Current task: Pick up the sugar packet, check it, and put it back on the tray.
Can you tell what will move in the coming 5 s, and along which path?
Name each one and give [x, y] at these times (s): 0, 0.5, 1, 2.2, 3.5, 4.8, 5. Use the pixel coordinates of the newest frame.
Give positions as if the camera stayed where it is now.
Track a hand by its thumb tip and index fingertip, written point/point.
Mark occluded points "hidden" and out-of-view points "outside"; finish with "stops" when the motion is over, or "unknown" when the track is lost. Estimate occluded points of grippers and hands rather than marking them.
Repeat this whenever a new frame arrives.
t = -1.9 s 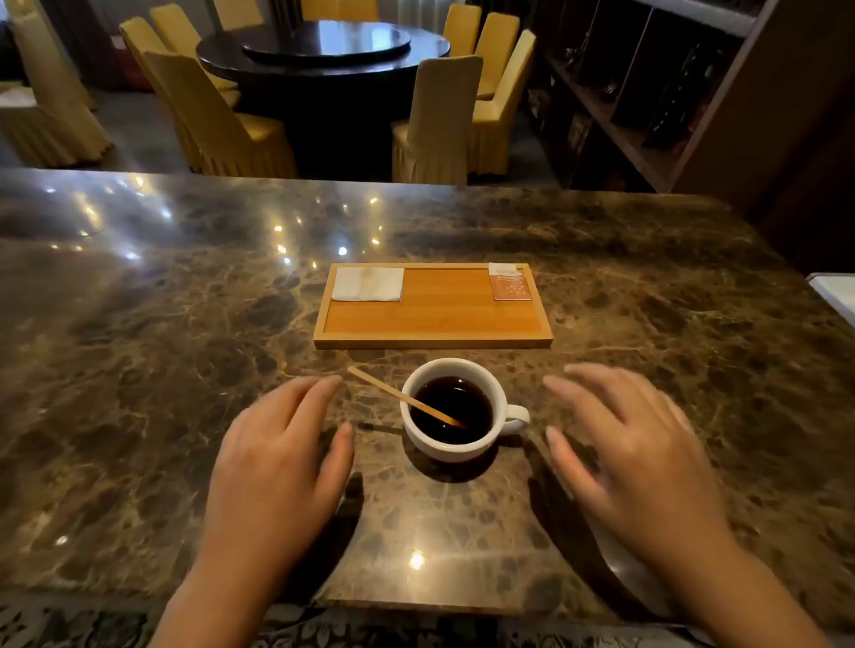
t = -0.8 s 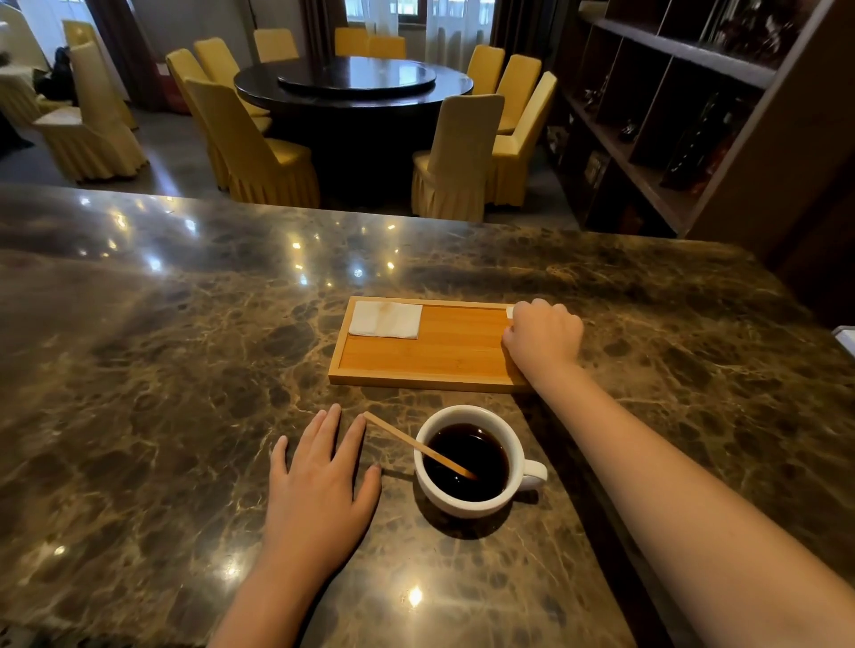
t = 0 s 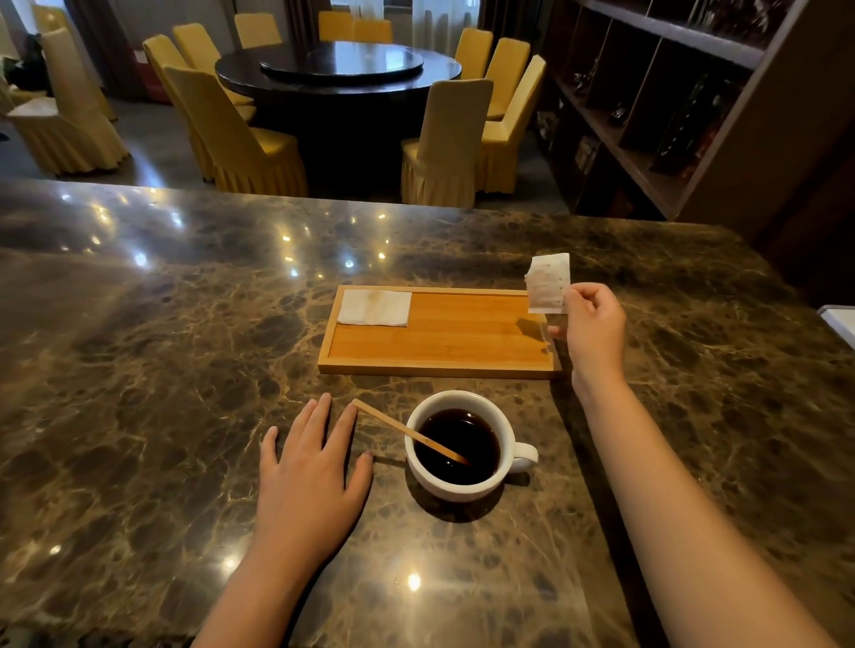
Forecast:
small translucent sugar packet: [548, 285] [556, 316] [525, 362] [502, 390] [573, 282] [517, 304] [516, 305]
right hand: [574, 290]/[565, 293] [549, 329]/[549, 314] [534, 375]/[531, 343] [514, 393]/[516, 345] [569, 301]/[569, 293] [514, 311]/[518, 314] [516, 313]/[513, 315]

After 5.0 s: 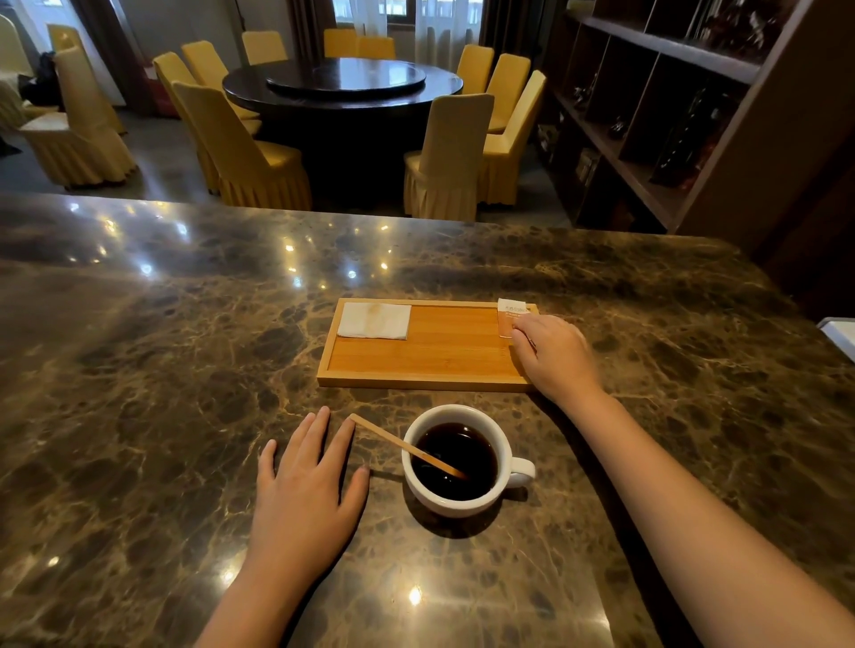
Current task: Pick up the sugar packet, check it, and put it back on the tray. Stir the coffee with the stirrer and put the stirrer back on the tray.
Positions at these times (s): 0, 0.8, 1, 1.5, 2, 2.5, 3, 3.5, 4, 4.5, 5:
wooden stirrer: [407, 446] [367, 436] [427, 427] [516, 431] [494, 419] [507, 452] [500, 426] [491, 457] [511, 427] [497, 463] [519, 442]
right hand: [514, 327]/[511, 328] [363, 447]/[360, 434] [395, 411]/[394, 410] [525, 416]/[513, 415] [509, 410]/[499, 408] [513, 434]/[500, 442] [511, 419]/[492, 418] [502, 438]/[477, 438] [526, 415]/[503, 413] [499, 450]/[489, 446] [524, 435]/[504, 431]

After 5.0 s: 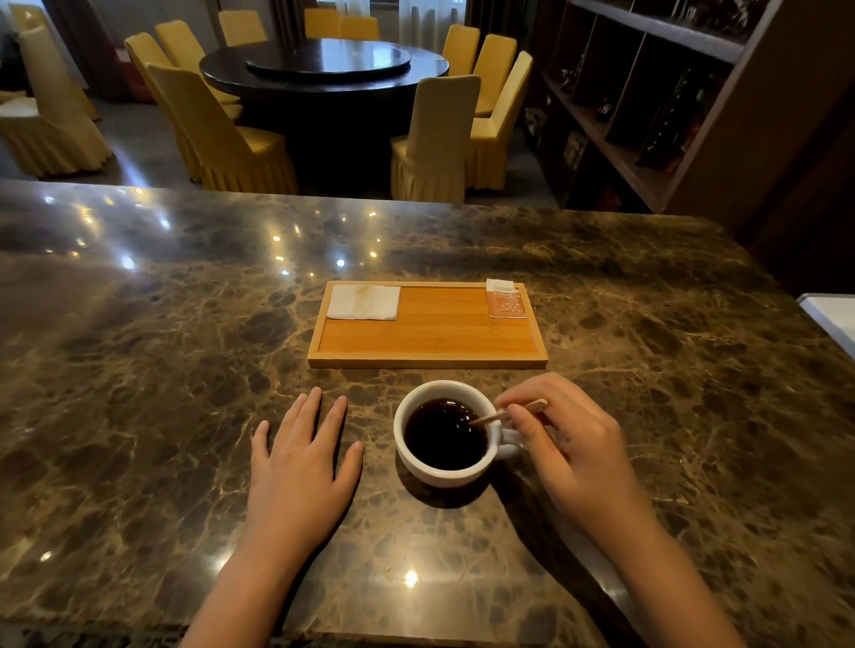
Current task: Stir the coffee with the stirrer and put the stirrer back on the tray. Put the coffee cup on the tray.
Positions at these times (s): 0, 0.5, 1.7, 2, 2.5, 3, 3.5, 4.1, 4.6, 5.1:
wooden stirrer: [508, 413] [513, 420] [372, 329] [351, 315] [351, 326] stops
white coffee cup: [448, 433] [448, 433] [448, 433] [448, 433] [448, 433] [448, 433] [447, 435] [458, 391] [460, 283] [445, 290]
right hand: [512, 404]/[493, 403] [531, 390]/[515, 394] [361, 316]/[350, 303] [357, 351]/[357, 334] [370, 342]/[365, 315] [505, 438]/[499, 390] [497, 435]/[493, 452] [512, 381]/[504, 401] [502, 280]/[492, 293] [485, 283]/[476, 296]

